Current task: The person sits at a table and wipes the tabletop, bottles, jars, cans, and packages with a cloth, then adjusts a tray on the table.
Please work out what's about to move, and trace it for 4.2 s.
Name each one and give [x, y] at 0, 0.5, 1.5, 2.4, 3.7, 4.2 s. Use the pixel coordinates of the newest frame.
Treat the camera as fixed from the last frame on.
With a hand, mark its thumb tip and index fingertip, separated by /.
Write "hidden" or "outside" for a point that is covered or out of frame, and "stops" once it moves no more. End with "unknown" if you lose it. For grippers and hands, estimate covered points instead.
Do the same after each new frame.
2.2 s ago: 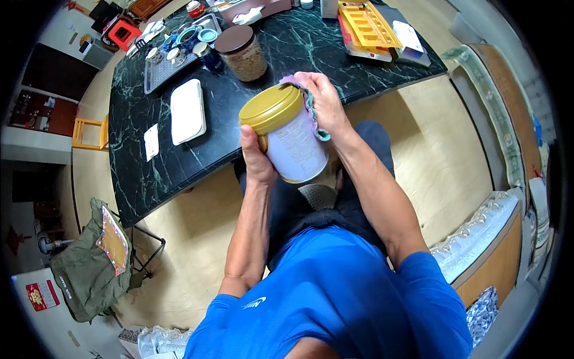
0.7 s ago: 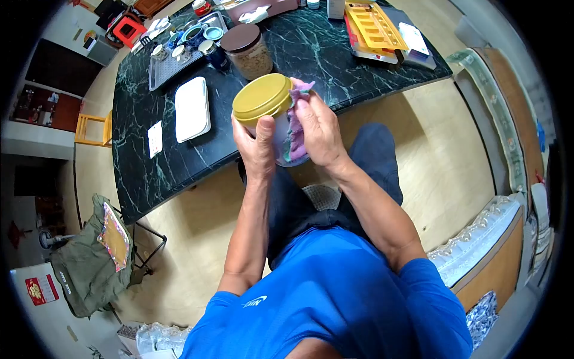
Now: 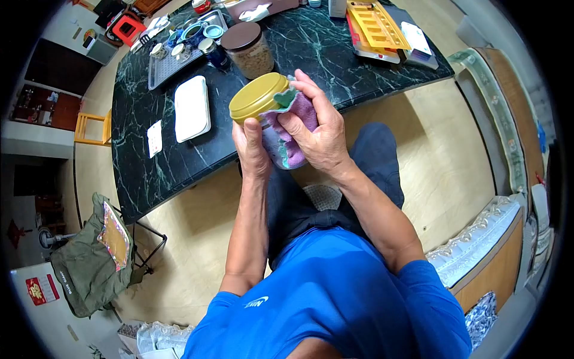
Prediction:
white can with gold lid: [267, 117] [285, 129] [269, 124] [264, 109] [230, 88] [239, 88]
purple and green cloth: [291, 126] [310, 110] [303, 116] [304, 102] [269, 147] [279, 152]
left hand: [248, 120]/[260, 92] [235, 121]/[261, 98] [225, 120]/[259, 94] [240, 114]/[250, 80] [177, 110]/[206, 66] [202, 105]/[224, 69]
right hand: [285, 112]/[297, 81] [309, 79]/[281, 84] [303, 88]/[279, 86] [295, 77]/[270, 77] [270, 124]/[262, 133] [278, 130]/[277, 137]

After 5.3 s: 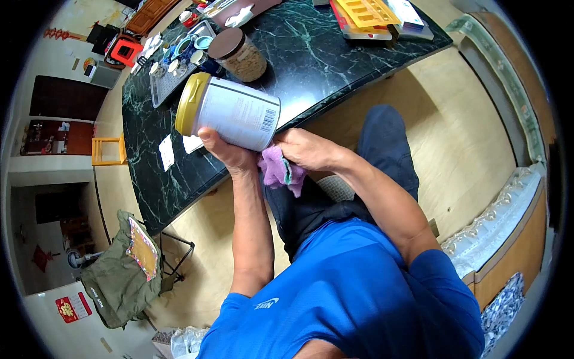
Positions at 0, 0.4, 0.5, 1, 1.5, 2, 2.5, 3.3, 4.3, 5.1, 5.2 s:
white can with gold lid: [229, 111] [231, 126] [224, 131] [226, 131] [235, 104] [248, 88] [256, 91] [251, 87] [277, 29] outside outside
purple and green cloth: [282, 169] [313, 113] [328, 80] [277, 88] [307, 71] [294, 37] [278, 17] [277, 42] [323, 55] [314, 34] [305, 33]
left hand: [199, 137]/[216, 98] [223, 144]/[209, 119] [222, 143]/[203, 128] [239, 132]/[205, 131] [260, 107]/[214, 106] [276, 102]/[218, 90] [280, 108]/[236, 91] [276, 101]/[231, 86] [295, 39]/[257, 35] [299, 25]/[286, 16] [303, 37]/[295, 28]
right hand: [270, 148]/[264, 157] [327, 84]/[303, 90] [343, 63]/[320, 61] [273, 101]/[280, 75] [302, 75]/[309, 51] [284, 42]/[300, 24] [269, 21]/[285, 6] [275, 58]/[271, 41] [312, 76]/[317, 53] [304, 53]/[310, 34] [302, 51]/[302, 34]

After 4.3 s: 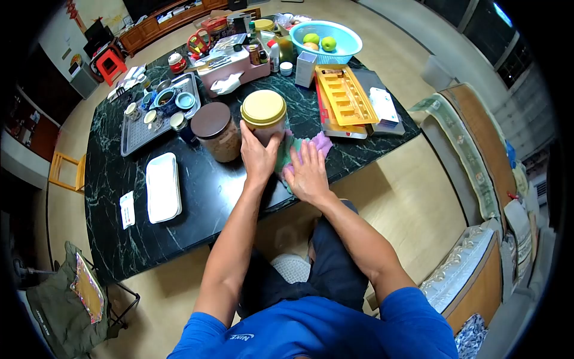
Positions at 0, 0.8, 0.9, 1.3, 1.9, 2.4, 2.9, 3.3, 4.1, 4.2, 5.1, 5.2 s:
white can with gold lid: [265, 117] [273, 68] stops
purple and green cloth: [300, 150] [296, 124] [287, 121] [301, 156] [293, 165] [289, 167] [286, 160] [268, 153] [268, 142] [269, 125] [295, 153] [295, 151]
clear jar with brown lid: [216, 132] [216, 132] [216, 132] [216, 132] [216, 132] [216, 132] [216, 132] [216, 132] [216, 132] [216, 132] [222, 121] [223, 116]
left hand: [279, 134]/[243, 119] [285, 116]/[276, 103] [287, 133]/[281, 121] [271, 164]/[266, 156] [269, 164]/[264, 158] [263, 165]/[259, 161] [263, 167]/[257, 161] [255, 162]/[249, 157] [252, 165]/[249, 158] [253, 165]/[249, 158] [241, 139]/[208, 131] [247, 131]/[209, 123]
right hand: [285, 171]/[294, 147] [282, 143]/[291, 124] [280, 141]/[284, 122] [298, 166]/[299, 149] [285, 178]/[288, 159] [292, 174]/[294, 157] [279, 170]/[286, 148] [270, 162]/[262, 152] [267, 155]/[267, 134] [262, 139]/[263, 121] [291, 170]/[293, 150] [291, 170]/[293, 150]

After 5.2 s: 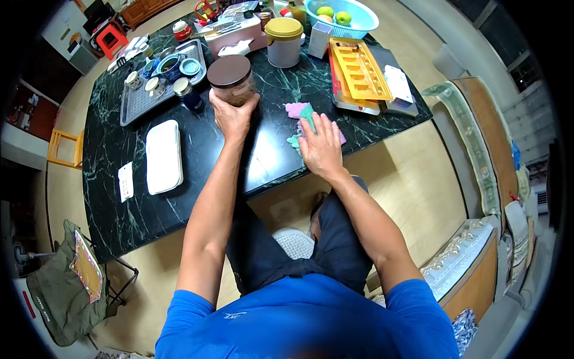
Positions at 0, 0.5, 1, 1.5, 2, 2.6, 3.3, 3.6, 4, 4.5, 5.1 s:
purple and green cloth: [307, 121] [308, 120] [308, 119] [309, 113] [308, 141] [369, 127] [376, 125] [377, 120] [375, 117] [363, 106] [344, 56]
clear jar with brown lid: [231, 81] [288, 63] [305, 49] stops
yellow tray with red box: [359, 72] [359, 72] [359, 72] [359, 72] [359, 72] [359, 72] [359, 72] [355, 70] [335, 96] [280, 126] [276, 127]
left hand: [257, 97]/[215, 88] [305, 85]/[272, 62] [317, 70]/[293, 48] [300, 82]/[280, 66] [284, 133]/[277, 125] [296, 138]/[289, 132] [365, 94]/[360, 103] [349, 90]/[345, 94] [314, 117]/[314, 113] [229, 139]/[238, 135] [226, 145]/[225, 136]
right hand: [302, 140]/[305, 120] [302, 140]/[305, 119] [302, 139]/[307, 118] [299, 133]/[308, 111] [312, 152]/[312, 141] [377, 132]/[379, 126] [377, 129]/[381, 120] [377, 129]/[381, 120] [377, 129]/[380, 119] [351, 115]/[365, 100] [334, 61]/[336, 53]

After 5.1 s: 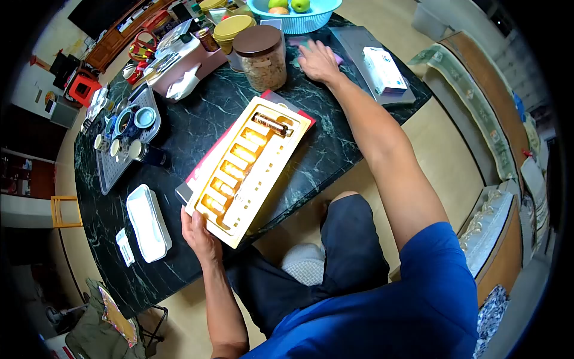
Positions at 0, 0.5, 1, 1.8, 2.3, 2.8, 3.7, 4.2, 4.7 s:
purple and green cloth: [310, 50] [300, 99] [354, 132] [409, 117] [418, 86] [396, 56] [419, 92] [414, 108] [364, 147]
yellow tray with red box: [247, 169] [247, 167] [265, 155] [317, 99] [322, 77] stops
left hand: [194, 211]/[194, 195] [199, 206]/[201, 193] [224, 193]/[225, 179] [301, 133]/[296, 123] [307, 101]/[309, 96] [322, 155]/[320, 157] [328, 162]/[324, 159] [332, 171]/[323, 167] [322, 179]/[317, 172]
right hand: [299, 60]/[301, 49] [318, 111]/[306, 108] [353, 143]/[349, 133] [413, 103]/[416, 95] [423, 72]/[418, 77] [391, 65]/[392, 55] [406, 97]/[418, 92] [406, 98]/[402, 99] [359, 139]/[355, 135]

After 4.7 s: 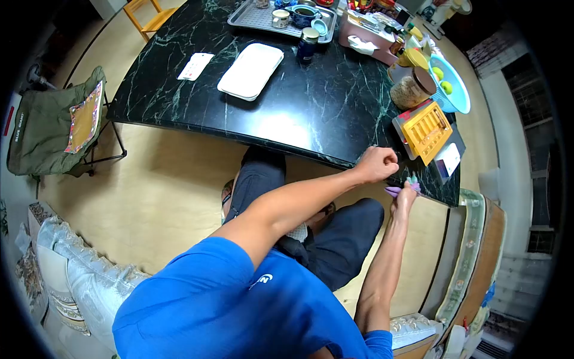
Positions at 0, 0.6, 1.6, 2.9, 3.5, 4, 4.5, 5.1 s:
purple and green cloth: [405, 188] [354, 174] [278, 157] [270, 121] [323, 119] [322, 118] [298, 97] [290, 78]
white rectangular tray: [251, 71] [251, 71] [251, 71] [251, 71] [254, 66] [223, 50] [164, 62] [167, 59]
left hand: [395, 168]/[393, 163] [329, 176]/[330, 176] [257, 150]/[281, 150] [250, 115]/[247, 110] [229, 77]/[222, 83] [191, 67]/[194, 71] [146, 78]/[149, 83] [277, 51]/[271, 46]
right hand: [408, 180]/[407, 176] [358, 165]/[357, 162] [283, 155]/[274, 150] [264, 138]/[267, 118] [321, 131]/[328, 115] [322, 131]/[329, 114] [299, 109]/[302, 90] [285, 88]/[290, 73]

